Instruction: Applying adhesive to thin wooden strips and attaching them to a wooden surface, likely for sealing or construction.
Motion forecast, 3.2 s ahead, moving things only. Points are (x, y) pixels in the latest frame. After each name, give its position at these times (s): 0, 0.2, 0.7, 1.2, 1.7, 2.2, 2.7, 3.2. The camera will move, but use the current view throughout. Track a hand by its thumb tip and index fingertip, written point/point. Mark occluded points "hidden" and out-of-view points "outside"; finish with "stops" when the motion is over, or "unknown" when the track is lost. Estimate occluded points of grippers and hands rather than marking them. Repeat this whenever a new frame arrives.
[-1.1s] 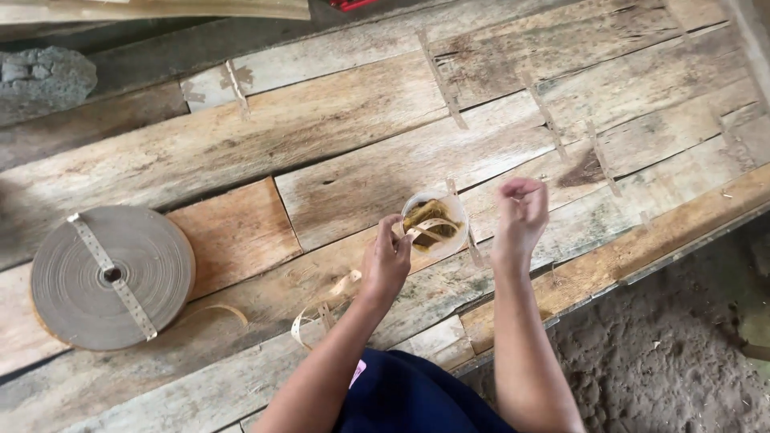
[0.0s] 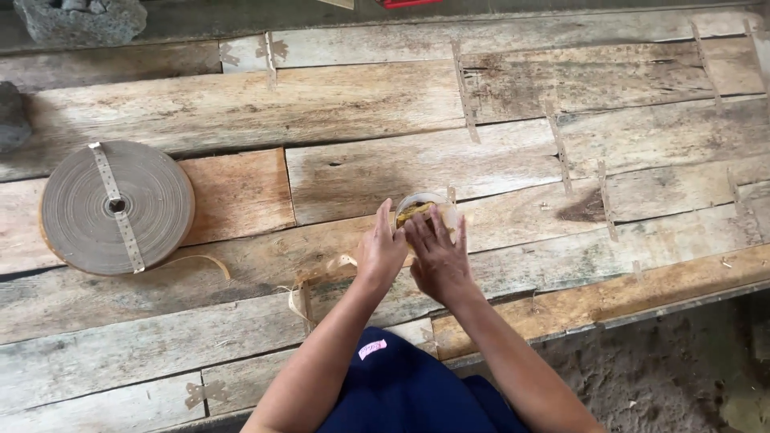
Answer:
strip of brown perforated paper tape: (346, 261) (348, 262) (321, 284) (261, 304) (229, 148) (243, 148) (237, 144) (231, 143)
left hand: (399, 233)/(390, 202) (400, 233)/(394, 203) (373, 265)/(376, 241) (319, 271)/(318, 241) (141, 25)/(194, 33) (219, 37)/(219, 34) (216, 35)/(208, 32) (207, 45)/(216, 30)
right hand: (418, 257)/(407, 223) (433, 252)/(408, 223) (445, 251)/(415, 216) (339, 206)/(315, 216) (214, 37)/(213, 50) (227, 87)/(230, 92) (218, 79)/(218, 86) (221, 78)/(220, 86)

